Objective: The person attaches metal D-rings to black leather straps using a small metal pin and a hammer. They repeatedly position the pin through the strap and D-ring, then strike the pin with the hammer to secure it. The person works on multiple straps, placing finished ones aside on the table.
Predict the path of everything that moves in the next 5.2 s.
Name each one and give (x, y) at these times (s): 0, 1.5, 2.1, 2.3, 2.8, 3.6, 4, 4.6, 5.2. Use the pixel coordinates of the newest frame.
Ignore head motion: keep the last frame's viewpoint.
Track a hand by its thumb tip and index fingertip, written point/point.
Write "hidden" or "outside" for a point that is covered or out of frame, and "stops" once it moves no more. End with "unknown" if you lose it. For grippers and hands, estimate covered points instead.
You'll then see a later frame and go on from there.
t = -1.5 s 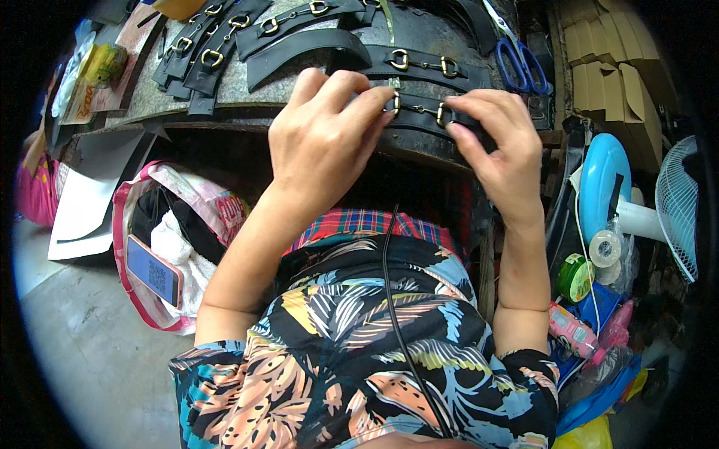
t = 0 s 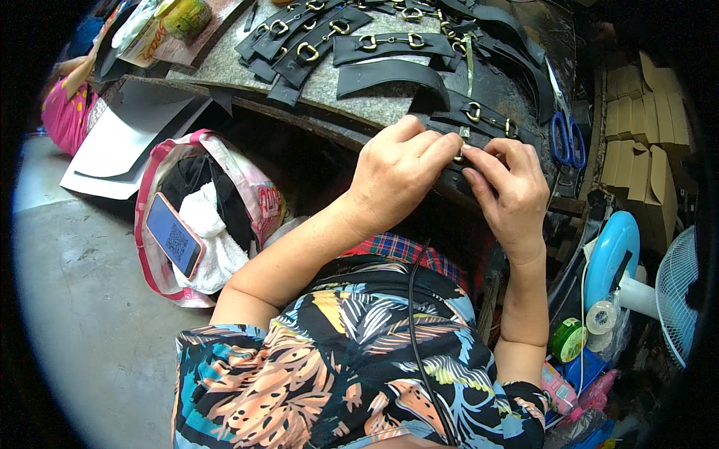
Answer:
black leather strap with gold horsebit buckle: (467, 157) (480, 166) (478, 165) (481, 164) (453, 154) (475, 165) (476, 169) (477, 158) (477, 157)
left hand: (439, 157)/(454, 141) (435, 152)/(443, 140) (426, 150)/(436, 132) (411, 140)/(425, 116) (435, 158)/(443, 132) (472, 158)/(469, 159) (473, 165)/(476, 161) (466, 145)/(468, 142) (466, 144)/(468, 141)
right hand: (468, 170)/(470, 147) (511, 185)/(518, 173) (526, 191)/(536, 176) (512, 175)/(515, 160) (465, 158)/(467, 148) (476, 164)/(488, 157) (481, 162)/(485, 156) (567, 137)/(581, 133) (564, 134)/(569, 132)

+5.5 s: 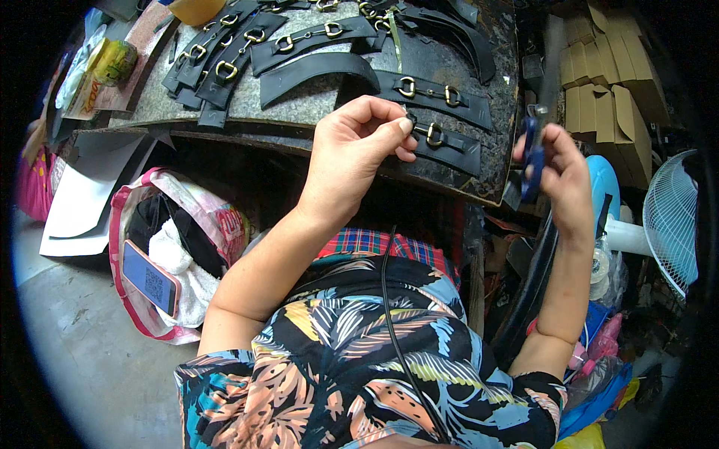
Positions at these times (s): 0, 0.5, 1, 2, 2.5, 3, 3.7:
blue-handled scissors: (537, 135) (486, 192) (483, 194) (518, 101) stops
left hand: (407, 120)/(410, 119) (408, 121)/(409, 117) (410, 127)/(414, 125) (389, 143)/(388, 123) (381, 135)/(385, 123) (377, 135)/(384, 119) (368, 127)/(378, 108)
right hand: (530, 161)/(526, 131) (485, 227)/(505, 194) (480, 229)/(502, 209) (438, 142)/(445, 124) (474, 156)/(474, 143) (492, 140)/(495, 137) (484, 139)/(489, 120)

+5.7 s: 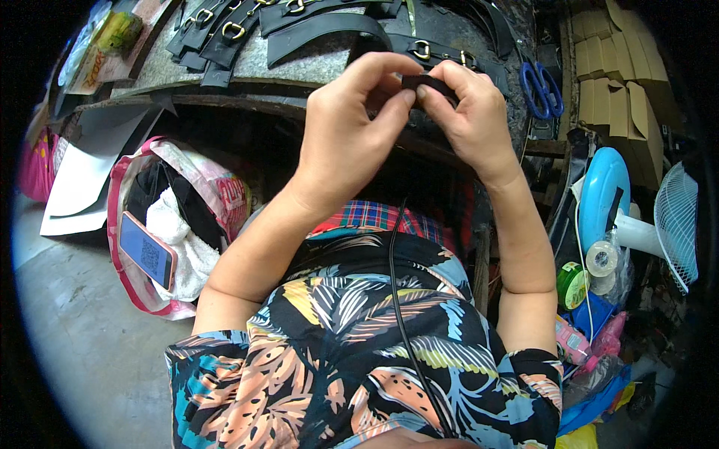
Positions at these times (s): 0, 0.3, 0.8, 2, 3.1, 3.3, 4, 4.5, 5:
black leather strap with gold horsebit buckle: (420, 92) (420, 99) (414, 93) (437, 115) (464, 133) (458, 135) (475, 135) (469, 144) (465, 145)
left hand: (406, 96)/(414, 73) (399, 85)/(408, 65) (387, 76)/(388, 76) (397, 117)/(407, 100) (483, 113)/(480, 97) (478, 114)/(476, 98) (459, 75)/(459, 80) (453, 88)/(455, 85) (446, 83)/(452, 82)
right hand: (412, 92)/(424, 83) (416, 90)/(422, 85) (420, 79)/(418, 78) (477, 124)/(485, 110) (485, 103)/(497, 90) (483, 105)/(493, 93) (488, 97)/(487, 90) (459, 102)/(469, 87) (455, 100)/(449, 95)

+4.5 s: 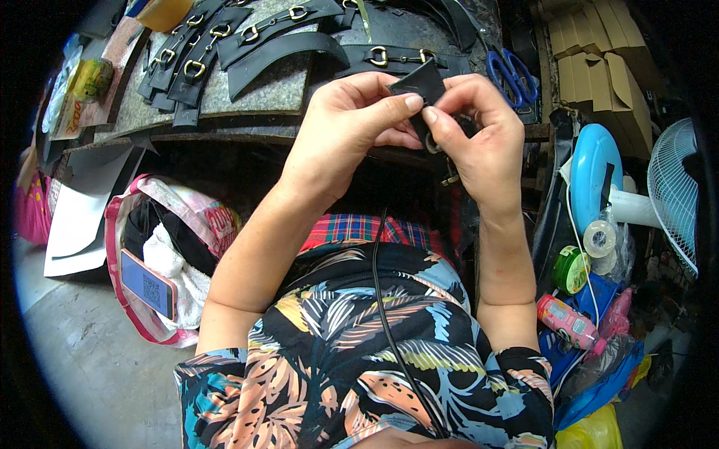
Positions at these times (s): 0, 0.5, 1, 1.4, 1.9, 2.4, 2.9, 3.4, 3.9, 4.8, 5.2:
black leather strap with gold horsebit buckle: (438, 152) (434, 154) (436, 166) (443, 166) (451, 159) (448, 157) (389, 146) (394, 151) (409, 128) (398, 129) (397, 129)
left hand: (413, 98)/(417, 93) (404, 94)/(412, 90) (410, 108)/(413, 101) (404, 98)/(411, 99) (424, 117)/(413, 87) (420, 117)/(434, 94) (402, 97)/(412, 72) (413, 104)/(421, 92) (413, 95)/(428, 81) (381, 143)/(394, 111) (342, 160)/(346, 125)
right hand: (423, 110)/(432, 93) (418, 109)/(413, 104) (410, 125)/(405, 114) (417, 113)/(410, 110) (431, 92)/(425, 105) (438, 99)/(426, 94) (455, 87)/(434, 87) (446, 91)/(435, 96) (449, 115)/(445, 93) (446, 132)/(441, 121) (433, 142)/(434, 110)

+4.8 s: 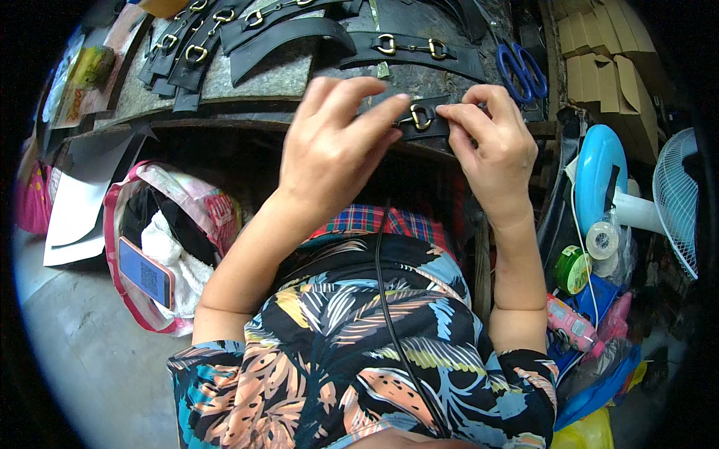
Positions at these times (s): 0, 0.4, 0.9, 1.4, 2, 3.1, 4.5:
left hand: (387, 132)/(401, 100) (346, 149)/(351, 113) (361, 124)/(381, 102) (355, 128)/(375, 100) (359, 110)/(363, 84) (354, 111)/(355, 93) (324, 87)/(335, 63)
right hand: (453, 124)/(449, 112) (440, 133)/(442, 100) (447, 123)/(449, 104) (462, 116)/(464, 103) (433, 76)/(428, 54) (441, 124)/(421, 103) (475, 86)/(475, 67)

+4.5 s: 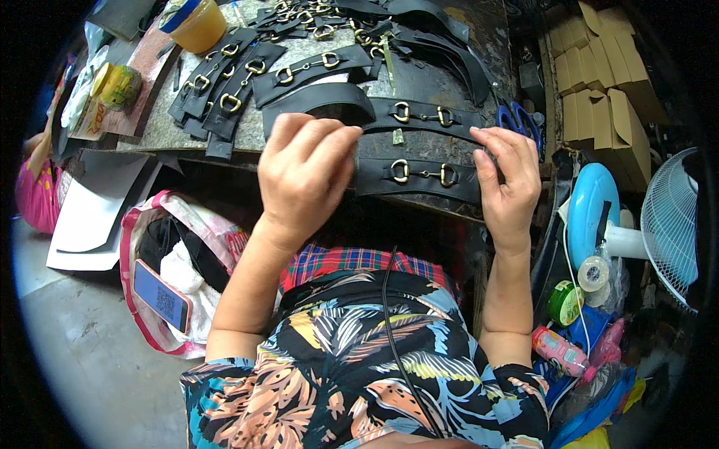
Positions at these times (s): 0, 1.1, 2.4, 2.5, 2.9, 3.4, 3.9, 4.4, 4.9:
black leather strap with gold horsebit buckle: (424, 176) (422, 167) (416, 158) (419, 158) (421, 162) (421, 162) (432, 167) (402, 164) (334, 190)
black leather strap with gold horsebit buckle: (422, 116) (422, 116) (422, 116) (422, 116) (424, 115) (449, 150) (431, 159) (396, 154) (321, 176)
left hand: (346, 149)/(358, 130) (375, 179)/(367, 151) (381, 164)/(371, 149) (381, 165)/(372, 150) (368, 118)/(376, 97) (385, 116)/(375, 69) (405, 183)/(414, 152) (386, 176)/(384, 152) (313, 204)/(309, 181)
right hand: (475, 148)/(476, 132) (467, 162)/(477, 153) (438, 163)/(423, 151) (448, 149)/(435, 136) (452, 123)/(446, 94) (486, 163)/(473, 139) (454, 167)/(450, 133) (417, 161)/(406, 125) (330, 104)/(298, 67)

